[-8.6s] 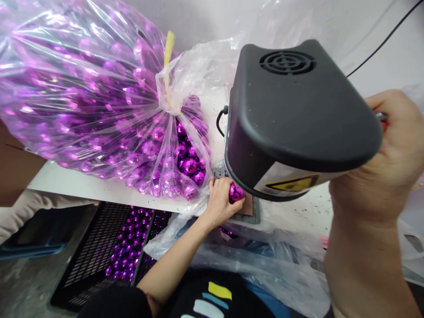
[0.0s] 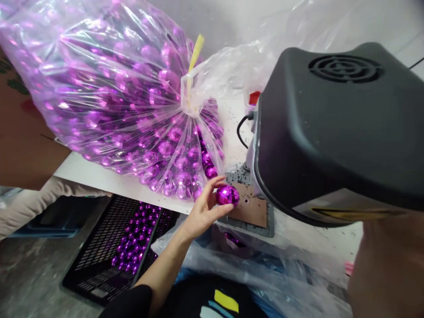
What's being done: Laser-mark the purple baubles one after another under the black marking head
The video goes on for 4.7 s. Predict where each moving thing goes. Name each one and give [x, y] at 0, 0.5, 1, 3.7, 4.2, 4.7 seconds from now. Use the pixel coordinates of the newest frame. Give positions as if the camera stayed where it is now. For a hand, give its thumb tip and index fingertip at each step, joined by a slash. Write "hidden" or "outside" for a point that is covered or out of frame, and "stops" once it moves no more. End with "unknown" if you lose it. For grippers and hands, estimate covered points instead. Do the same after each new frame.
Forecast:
purple faceted bauble: [227, 196] [240, 194] [245, 201] [247, 233] hidden hidden
purple faceted bauble: [211, 171] [211, 171] [211, 171] [211, 171] [213, 179] [231, 200]
left hand: [231, 203]/[225, 180] [245, 201]/[239, 186] [251, 208]/[249, 193] [263, 266]/[258, 229] [218, 185]/[216, 171] [237, 210]/[231, 188]

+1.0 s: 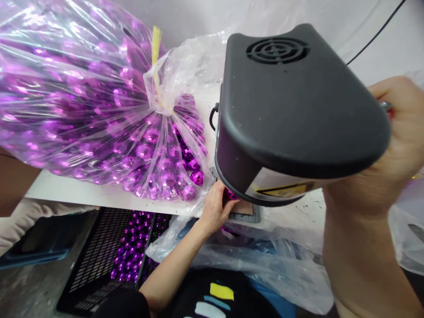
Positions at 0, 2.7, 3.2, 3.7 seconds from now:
purple faceted bauble: [231, 193] [234, 224] hidden hidden
purple faceted bauble: [197, 178] [197, 178] [197, 177] [213, 195]
left hand: [237, 199]/[234, 185] [250, 253]/[244, 218] [204, 182]/[201, 168] [220, 204]/[214, 183]

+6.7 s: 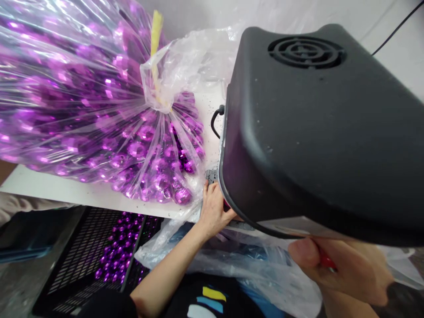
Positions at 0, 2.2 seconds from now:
purple faceted bauble: [182, 195] [205, 190]
left hand: [239, 205]/[236, 191] [206, 200]/[203, 181]

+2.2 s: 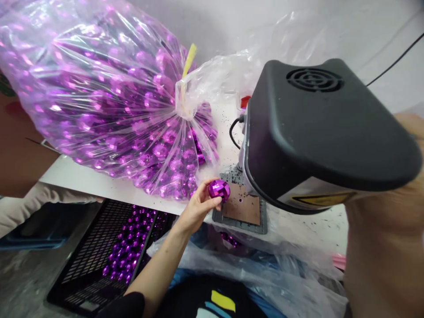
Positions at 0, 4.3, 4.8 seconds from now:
left hand: [223, 197]/[219, 180] [173, 187]/[160, 178] [191, 180]/[192, 173]

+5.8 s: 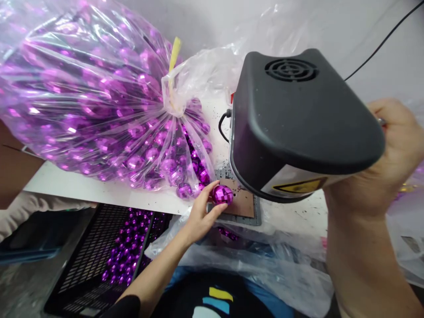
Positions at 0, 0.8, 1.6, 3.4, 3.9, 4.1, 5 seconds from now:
purple faceted bauble: [222, 195] [235, 194] hidden [240, 199] [226, 246] hidden hidden
purple faceted bauble: hidden hidden hidden hidden hidden [200, 173] [227, 192]
metal lever with red grip: [381, 123] [382, 125] [395, 156] hidden hidden hidden hidden
left hand: [223, 202]/[218, 184] [241, 201]/[239, 188] unknown
right hand: [348, 107]/[330, 131] [353, 104]/[329, 130] [364, 137]/[334, 145] unknown

